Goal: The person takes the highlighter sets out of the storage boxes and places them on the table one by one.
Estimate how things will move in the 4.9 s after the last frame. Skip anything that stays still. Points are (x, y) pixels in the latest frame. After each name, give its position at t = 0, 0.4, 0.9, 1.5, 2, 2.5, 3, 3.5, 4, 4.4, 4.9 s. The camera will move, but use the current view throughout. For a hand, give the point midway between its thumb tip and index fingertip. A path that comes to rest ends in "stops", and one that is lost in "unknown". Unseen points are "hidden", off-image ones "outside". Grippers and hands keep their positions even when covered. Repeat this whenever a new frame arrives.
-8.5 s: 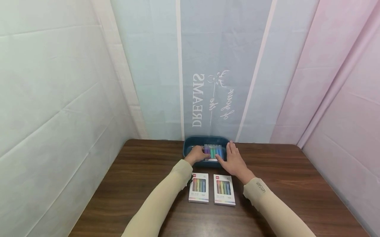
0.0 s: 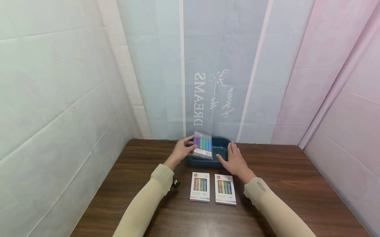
clear plastic pack of colored highlighters: (202, 145) (201, 148) (198, 148) (194, 145) (191, 144) (189, 144) (186, 149) (182, 154) (181, 156) (179, 157) (177, 160)
left hand: (198, 141) (196, 144) (193, 144) (188, 142) (186, 139) (184, 141) (180, 146) (176, 152) (174, 153) (172, 154) (170, 158)

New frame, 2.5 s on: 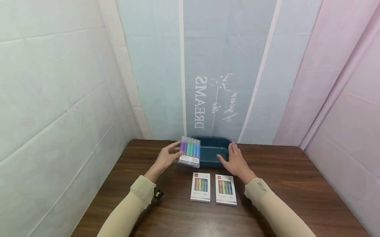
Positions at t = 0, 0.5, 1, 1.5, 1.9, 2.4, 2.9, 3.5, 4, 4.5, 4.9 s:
clear plastic pack of colored highlighters: (189, 151) (186, 157) (183, 162) (181, 164) (180, 165) (177, 169) (176, 171) (175, 176) (176, 175) (176, 177) (177, 184)
left hand: (184, 148) (180, 154) (176, 159) (175, 161) (173, 162) (170, 166) (170, 168) (168, 172) (169, 171) (170, 173) (171, 180)

